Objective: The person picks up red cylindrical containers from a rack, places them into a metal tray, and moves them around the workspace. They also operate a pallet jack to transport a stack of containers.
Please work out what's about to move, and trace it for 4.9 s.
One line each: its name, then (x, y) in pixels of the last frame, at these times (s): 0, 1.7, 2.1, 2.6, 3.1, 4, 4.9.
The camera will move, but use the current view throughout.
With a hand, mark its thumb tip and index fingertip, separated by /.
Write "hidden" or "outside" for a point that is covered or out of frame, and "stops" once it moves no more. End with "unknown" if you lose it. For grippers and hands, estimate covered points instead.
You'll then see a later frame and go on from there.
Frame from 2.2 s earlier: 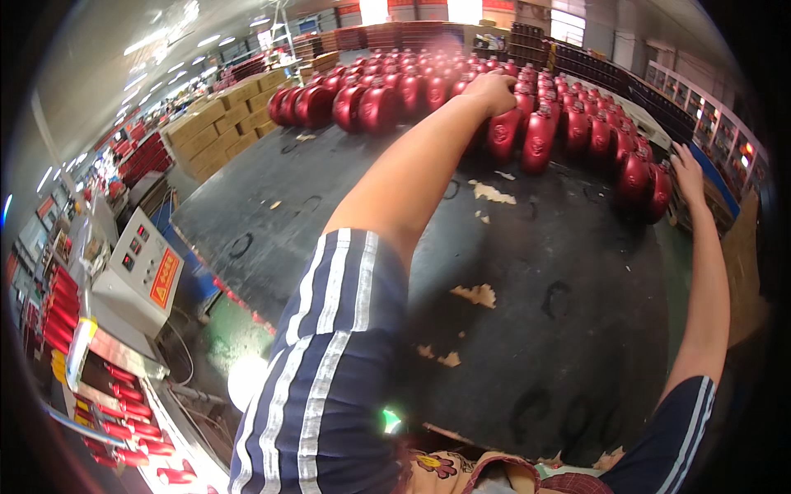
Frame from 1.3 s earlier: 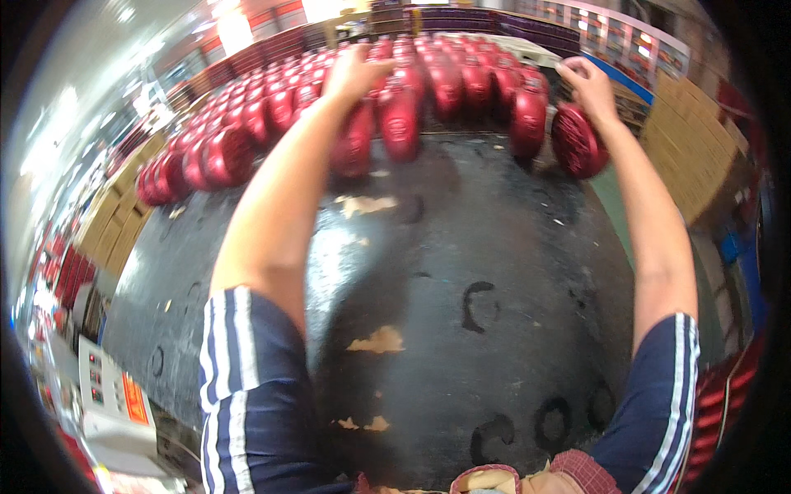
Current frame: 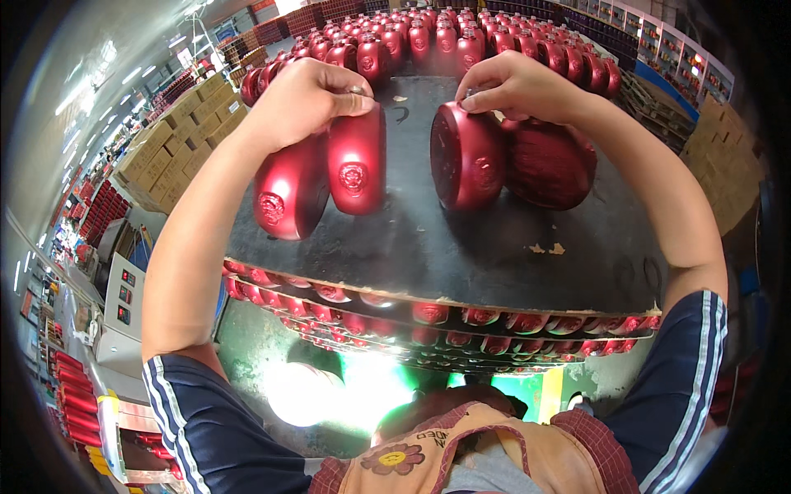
round flat red bottle: (292, 188) (182, 340) (224, 392) (208, 411) outside outside hidden
round flat red bottle: (356, 158) (410, 335) (243, 345) (230, 355) (227, 429) (251, 493) hidden
round flat red bottle: (467, 156) (373, 160) stops
round flat red bottle: (548, 164) hidden (390, 197) stops
left hand: (367, 106)/(365, 104) (165, 350)/(157, 323) (215, 404)/(224, 387) (206, 420)/(208, 397) outside outside (219, 469)/(219, 469)
right hand: (469, 108)/(465, 107) (330, 365)/(350, 259) (238, 343)/(220, 357) (226, 355)/(217, 373) (212, 423)/(204, 415) outside (143, 281)/(145, 276)

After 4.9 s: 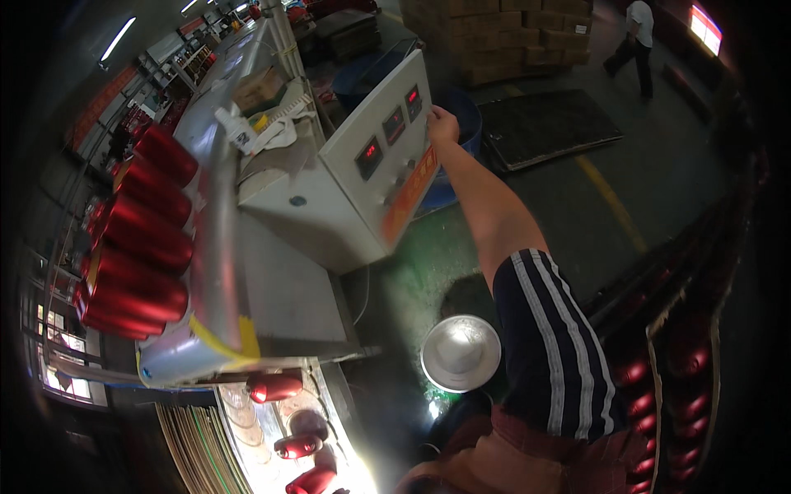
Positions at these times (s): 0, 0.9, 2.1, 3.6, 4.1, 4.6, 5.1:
round flat red bottle: hidden hidden hidden hidden (464, 450) (423, 397) outside
round flat red bottle: hidden hidden hidden hidden (587, 448) (519, 352) (435, 436)
left hand: (332, 465)/(328, 457) (344, 426)/(343, 422) (482, 433)/(489, 422) unknown
right hand: (427, 113)/(431, 108) (419, 103)/(422, 103) outside unknown

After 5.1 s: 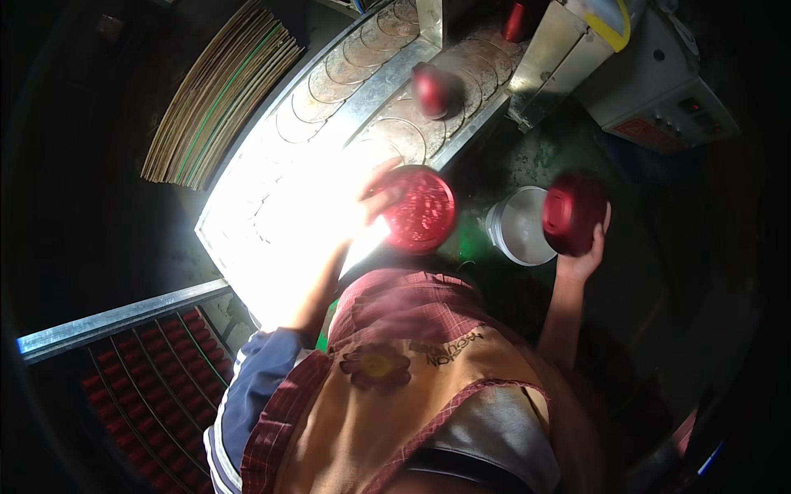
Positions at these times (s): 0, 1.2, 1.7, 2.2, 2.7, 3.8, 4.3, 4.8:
round flat red bottle: hidden hidden hidden hidden hidden (676, 214) (606, 180) (515, 174)
round flat red bottle: hidden hidden outside outside outside (718, 393) (645, 238) (625, 213)
left hand: (390, 194)/(391, 167) (678, 206)/(697, 197) unknown

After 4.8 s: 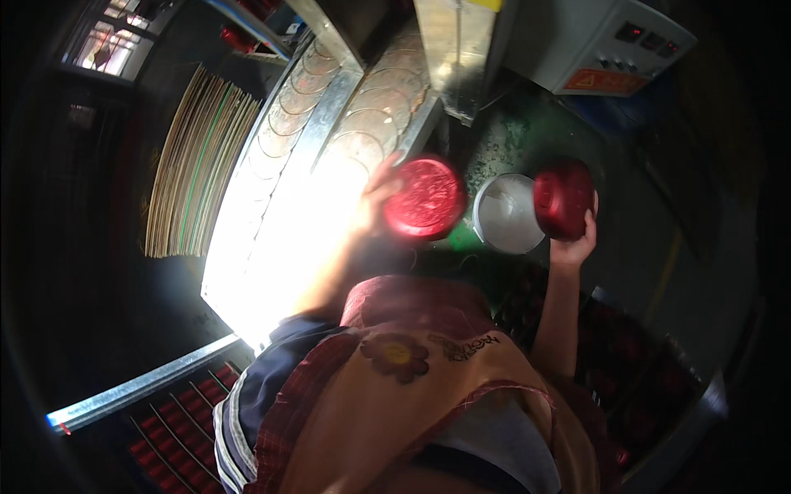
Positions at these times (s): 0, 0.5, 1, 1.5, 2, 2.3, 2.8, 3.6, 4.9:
round flat red bottle: (423, 198) (306, 201) (319, 171) (334, 138) (352, 113) hidden hidden hidden hidden
round flat red bottle: (562, 199) (327, 154) (358, 128) (345, 94) (377, 69) hidden hidden hidden hidden
round flat red bottle: hidden hidden hidden hidden hidden hidden hidden outside (619, 244)
left hand: (400, 181)/(400, 154) (330, 219)/(316, 193) (341, 171)/(345, 173) (355, 149)/(356, 138) (410, 144)/(415, 129) (656, 395)/(667, 397) unknown
right hand: (589, 211)/(591, 188) (345, 174)/(339, 152) (382, 144)/(378, 119) (376, 124)/(370, 94) (551, 452)/(581, 453) outside unknown

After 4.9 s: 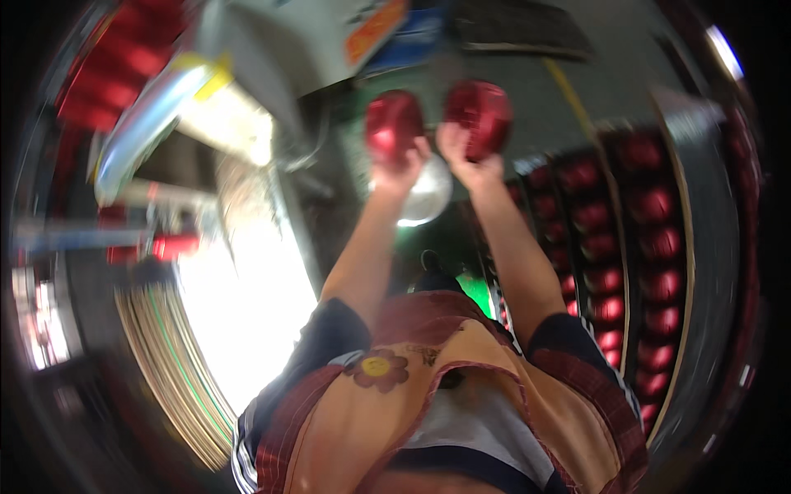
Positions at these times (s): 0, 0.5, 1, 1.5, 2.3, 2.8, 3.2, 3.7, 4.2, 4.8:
round flat red bottle: (394, 128) (274, 277) (246, 244) (212, 156) hidden hidden hidden hidden hidden hidden
round flat red bottle: (477, 120) (337, 161) (236, 201) (209, 126) hidden hidden hidden hidden hidden hidden
round flat red bottle: hidden hidden hidden hidden (675, 32) (680, 54) outside outside (346, 56) (289, 137)
round flat red bottle: hidden hidden hidden hidden (691, 60) (693, 86) (695, 89) outside (427, 22) (397, 41)
left hand: (380, 134)/(405, 122) (264, 280)/(242, 274) (269, 237)/(243, 229) (228, 143)/(224, 134) (678, 21)/(686, 17) (685, 45)/(694, 38) outside outside (323, 50)/(350, 45) (245, 130)/(257, 117)
right hand: (483, 131)/(453, 123) (355, 147)/(353, 118) (251, 215)/(229, 205) (377, 34)/(364, 7) (701, 63)/(715, 56) (689, 52)/(707, 60) (703, 76)/(719, 69) outside (411, 10)/(390, 12) (387, 32)/(360, 37)

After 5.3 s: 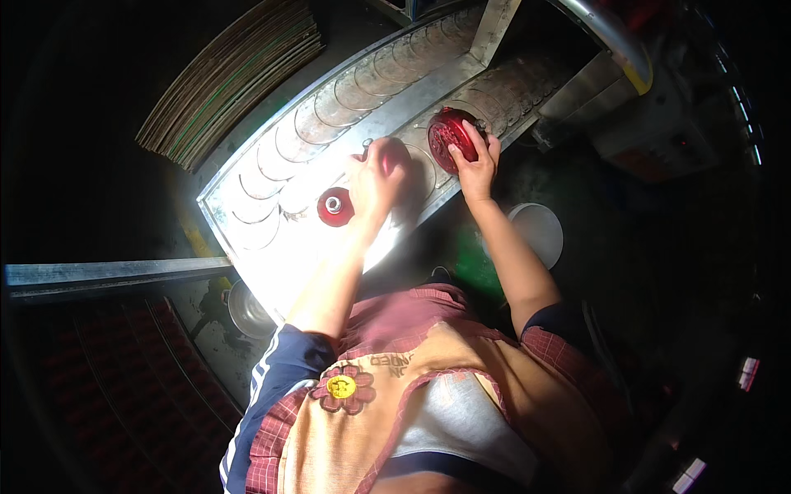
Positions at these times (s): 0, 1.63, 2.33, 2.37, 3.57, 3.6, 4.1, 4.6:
tall red cylindrical bottle: hidden hidden (86, 417) (86, 417) (84, 393) (84, 390) (133, 232) (184, 100)
tall red cylindrical bottle: hidden hidden (79, 404) (79, 404) (69, 378) (69, 377) (136, 259) (198, 116)
tall red cylindrical bottle: hidden hidden (71, 391) (71, 391) (65, 362) (64, 361) (104, 284) (169, 189)
tall red cylindrical bottle: hidden hidden (65, 372) (65, 372) (55, 338) (55, 336) (94, 281) (154, 205)
left hand: (399, 170)/(383, 142) (175, 423)/(172, 419) (76, 418)/(73, 417) (73, 414)/(71, 412) (65, 384)/(66, 388) (66, 383)/(66, 388) (116, 253)/(119, 261) (180, 107)/(187, 105)
right hand: (453, 149)/(465, 124) (152, 338)/(145, 345) (62, 351)/(56, 349) (58, 352)/(53, 349) (53, 359)/(53, 362) (52, 356)/(52, 358) (91, 283)/(92, 290) (153, 191)/(159, 195)

